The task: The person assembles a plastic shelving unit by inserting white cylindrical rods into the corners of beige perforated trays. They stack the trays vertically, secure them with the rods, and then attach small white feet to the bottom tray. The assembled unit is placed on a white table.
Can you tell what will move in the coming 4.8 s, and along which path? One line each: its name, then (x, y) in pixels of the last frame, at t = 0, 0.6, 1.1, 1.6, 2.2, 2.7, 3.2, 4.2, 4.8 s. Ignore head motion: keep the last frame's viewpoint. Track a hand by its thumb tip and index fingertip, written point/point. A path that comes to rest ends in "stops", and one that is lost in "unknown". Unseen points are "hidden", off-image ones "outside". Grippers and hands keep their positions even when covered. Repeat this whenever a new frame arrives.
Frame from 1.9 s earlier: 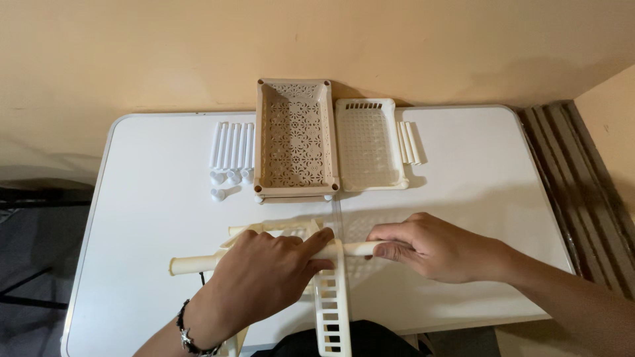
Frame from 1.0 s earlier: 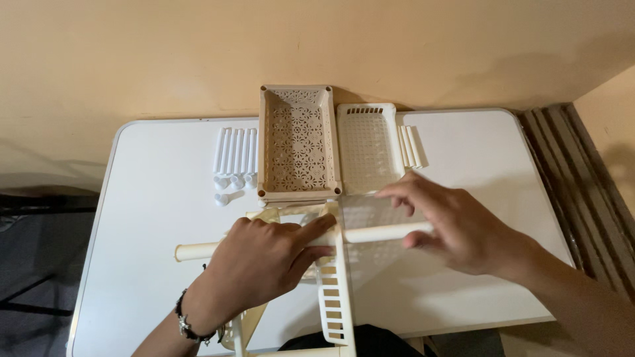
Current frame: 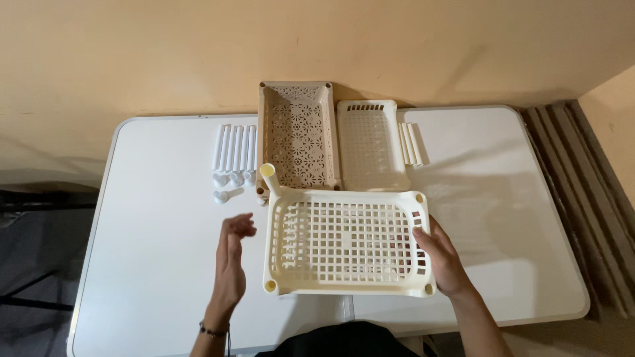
cream two-tier shelf frame: (345, 243) (334, 248) (337, 258) (333, 258) (293, 280) (285, 283) (286, 292) stops
cream plastic rod: (271, 180) (250, 188) (280, 158) (340, 133) (368, 166) (371, 183) (373, 197) (377, 200) (377, 200)
cream plastic rod: (415, 143) (415, 143) (415, 137) (449, 125) (427, 264) (404, 312) (399, 300) (396, 297) (396, 295)
left hand: (236, 234)/(255, 217) (289, 298)/(255, 264) (274, 288)/(255, 251) (322, 264)/(306, 212) (338, 274)/(334, 214) (341, 284)/(341, 222) (347, 293)/(345, 232) (353, 311)/(349, 240) (357, 319)/(353, 244)
right hand: (416, 231)/(404, 208) (429, 158)/(426, 168) (412, 152)/(418, 147) (448, 145)/(447, 143) (415, 234)/(412, 215) (406, 256)/(403, 241) (397, 272)/(384, 249) (389, 286)/(379, 273) (389, 295)/(386, 280)

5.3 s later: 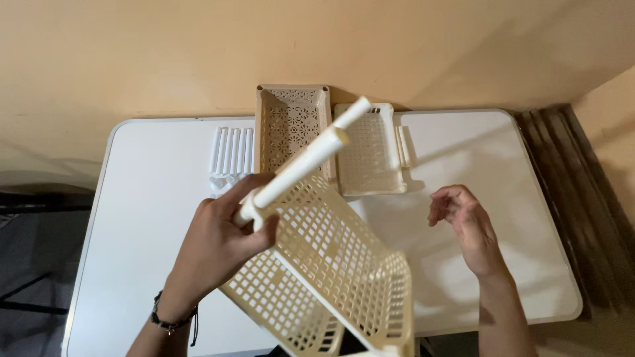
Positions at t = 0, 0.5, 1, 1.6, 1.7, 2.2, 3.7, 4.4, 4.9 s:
cream two-tier shelf frame: (313, 268) (317, 244) (292, 229) (267, 172) (262, 170) (282, 179) (261, 174) (253, 168) (257, 179)
cream plastic rod: (347, 117) (272, 112) (342, 83) (333, 22) (325, 35) (347, 65) (350, 118) stops
cream plastic rod: (301, 167) (199, 178) (216, 65) (190, 7) (192, 11) (240, 36) (350, 51) (356, 59) (342, 59)
cream plastic rod: (405, 147) (405, 147) (405, 147) (405, 147) (405, 147) (403, 137) (382, 239) (387, 237) (385, 231)
left hand: (278, 220)/(276, 184) (231, 213)/(233, 191) (149, 214)/(167, 182) (246, 275)/(199, 247) (249, 266)/(205, 241) (275, 263)/(237, 237) (343, 252)/(309, 226) (346, 257)/(316, 222) (344, 255)/(314, 224)
right hand: (472, 203)/(433, 200) (400, 235)/(389, 215) (374, 314)/(370, 315) (360, 257)/(340, 247) (397, 173)/(377, 178) (404, 148)/(409, 150) (395, 245)/(387, 226) (390, 250)/(384, 235) (378, 241)/(379, 218)

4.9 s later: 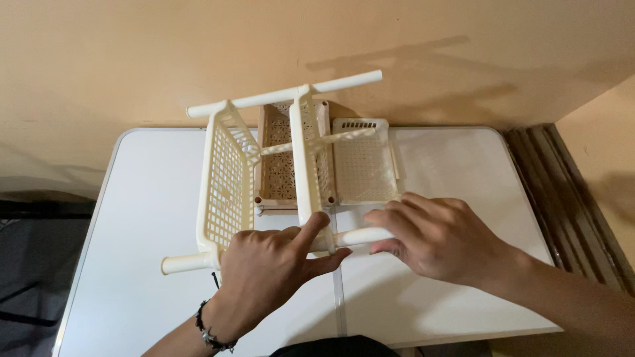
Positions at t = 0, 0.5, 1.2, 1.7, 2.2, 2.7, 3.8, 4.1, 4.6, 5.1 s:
cream two-tier shelf frame: (266, 183) (261, 179) (267, 167) (259, 197) (292, 240) (312, 266) (323, 255) (325, 256) (331, 256) (335, 253)
cream plastic rod: (350, 135) (346, 134) (357, 126) (376, 164) (453, 269) (424, 324) (421, 298) (426, 301) (435, 295) (456, 285)
cream plastic rod: (347, 81) (346, 80) (360, 69) (349, 84) (414, 144) (402, 205) (395, 197) (400, 198) (406, 195) (425, 192)
cream plastic rod: (382, 234) (380, 233) (387, 233) (288, 160) (187, 161) (226, 197) (240, 205) (244, 207) (252, 209) (282, 186)
cream plastic rod: (396, 160) (396, 160) (396, 160) (396, 160) (396, 160) (396, 160) (396, 160) (401, 159) (425, 150) (462, 146)
left hand: (343, 257)/(316, 227) (342, 259)/(319, 221) (352, 254)/(329, 213) (249, 198)/(235, 166) (183, 204)/(218, 186) (236, 219)/(257, 205) (235, 228)/(264, 198) (187, 283)/(216, 242) (280, 306)/(260, 280) (289, 319)/(252, 280)
right hand: (375, 244)/(376, 223) (373, 244)/(372, 218) (373, 248)/(370, 230) (501, 136)/(502, 138) (430, 175)/(394, 168) (393, 219)/(371, 208) (395, 169)/(397, 172) (400, 173)/(411, 172) (417, 165)/(420, 164) (465, 175)/(468, 162)

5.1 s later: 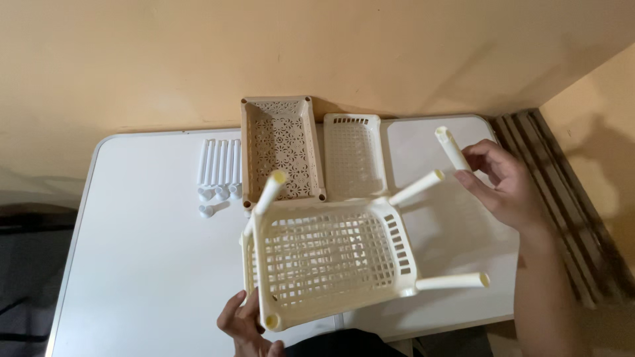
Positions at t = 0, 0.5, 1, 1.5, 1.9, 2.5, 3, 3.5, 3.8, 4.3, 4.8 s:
cream two-tier shelf frame: (327, 263) (309, 277) (302, 280) (299, 276) (295, 272) (297, 277) (289, 282) (289, 283) (310, 273) (329, 288) (340, 271)
cream plastic rod: (451, 282) (447, 327) (448, 325) (440, 318) (431, 313) (437, 327) (428, 328) (427, 326) (452, 326) (441, 349) (450, 318)
cream plastic rod: (417, 188) hidden hidden hidden hidden hidden hidden hidden (428, 234) (424, 231) (426, 210)
cream plastic rod: (269, 193) (385, 169) (373, 167) (374, 164) (370, 164) (373, 167) (365, 173) (362, 173) (361, 164) (255, 225) (264, 213)
cream plastic rod: (454, 154) (392, 279) (352, 331) (347, 340) (346, 328) (356, 329) (356, 347) (363, 319) (360, 310) (239, 351) (256, 330)
left hand: (283, 334)/(242, 295) (368, 304)/(353, 244) (364, 301)/(347, 239) (366, 305)/(352, 237) (362, 309)/(349, 241) (356, 303)/(345, 243) (351, 303)/(340, 246) (352, 305)/(339, 244) (329, 303)/(302, 233) (273, 320)/(247, 292) (287, 314)/(263, 290)
right hand: (458, 174)/(460, 160) (436, 270)/(427, 243) (416, 265)/(404, 243) (420, 274)/(402, 246) (423, 262)/(401, 244) (399, 286)/(387, 251) (379, 287)/(378, 269) (382, 289)/(372, 267) (520, 256)/(475, 186) (458, 183)/(447, 181) (405, 195)/(379, 187)

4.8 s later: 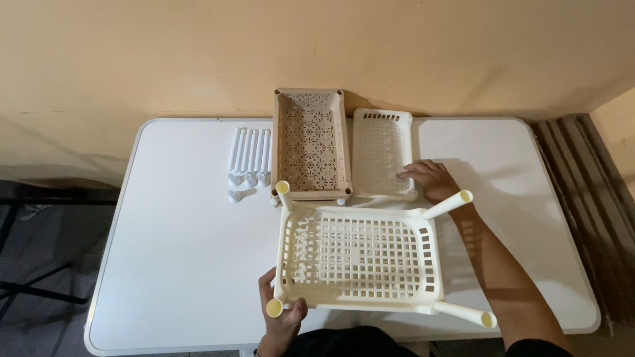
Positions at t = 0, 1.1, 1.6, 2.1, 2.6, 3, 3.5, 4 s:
cream two-tier shelf frame: (357, 258) (375, 243) (380, 237) (381, 239) (380, 236) (380, 241) (378, 244) (375, 238)
cream plastic rod: (464, 313) (495, 268) (547, 218) (534, 224) (535, 220) (525, 227) (523, 236) (548, 218)
cream plastic rod: (447, 204) (455, 174) hidden hidden hidden hidden hidden hidden
cream plastic rod: (285, 195) (302, 186) (327, 158) (329, 155) (327, 150) (328, 151) (331, 149) (330, 141)
cream plastic rod: (276, 305) (322, 286) (364, 244) (368, 240) (366, 234) (363, 226) (362, 222) (373, 224)
cream perforated tray: (383, 155) (483, 124) (478, 169) (451, 178) (451, 174) (450, 172) (455, 175) (446, 183)
left hand: (303, 294)/(280, 270) (331, 289)/(326, 271) (371, 257)/(363, 219) (377, 253)/(368, 213) (373, 246)/(366, 207) (370, 239)/(361, 199) (369, 236)/(360, 197) (381, 241)/(374, 202)
right hand: (427, 187)/(400, 177) (528, 157)/(546, 146) (452, 198)/(439, 193) (426, 218)/(412, 212) (402, 237)/(409, 212) (393, 210)/(387, 181) (394, 212)/(385, 179) (422, 216)/(411, 183)

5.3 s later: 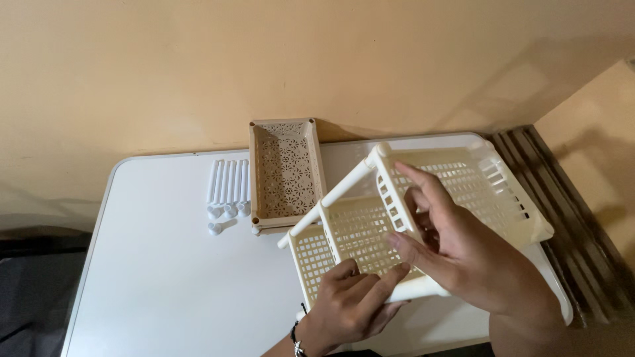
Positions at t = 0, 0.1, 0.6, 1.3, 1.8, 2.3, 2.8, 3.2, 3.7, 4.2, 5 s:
cream two-tier shelf frame: (345, 248) (346, 253) (381, 273) (310, 184) (238, 195) (243, 199) (229, 198) (243, 213) (239, 238) (235, 252) (224, 266)
cream plastic rod: hidden hidden hidden (411, 121) (324, 131) (326, 138) (319, 134) (331, 137) (330, 151) (325, 176) (315, 185)
cream plastic rod: hidden hidden (455, 174) (404, 59) (308, 82) (316, 90) (326, 96) (352, 114) (341, 197) (338, 281) (343, 286)
cream plastic rod: (347, 183) (345, 195) (391, 242) (447, 261) (353, 243) (361, 254) (362, 278) (364, 304) (339, 327) (340, 327) (334, 316)
cream plastic rod: (409, 291) (415, 306) (437, 353) (381, 295) (345, 258) (344, 260) (342, 262) (336, 267) (328, 259) (334, 250) (318, 247)
cream perforated tray: (461, 198) (464, 205) (504, 231) (480, 158) (372, 160) (379, 169) (371, 185) (384, 206) (378, 233) (383, 246) (370, 235)
left hand: (405, 299)/(405, 262) (406, 321)/(406, 284) (373, 296)/(361, 240) (389, 290)/(370, 260) (319, 278)/(300, 254) (323, 285)/(314, 251) (301, 291)/(312, 257) (307, 314)/(324, 283) (310, 284)/(308, 237) (298, 288)/(285, 285) (296, 293)/(291, 293)
right hand: (393, 239)/(396, 172) (399, 256)/(394, 189) (490, 325)/(488, 249) (527, 265)/(582, 236) (404, 239)/(423, 216) (473, 196)/(428, 185) (398, 209)/(370, 193) (389, 254)/(390, 217) (368, 304)/(377, 286) (366, 320)/(380, 313) (396, 290)/(410, 269)

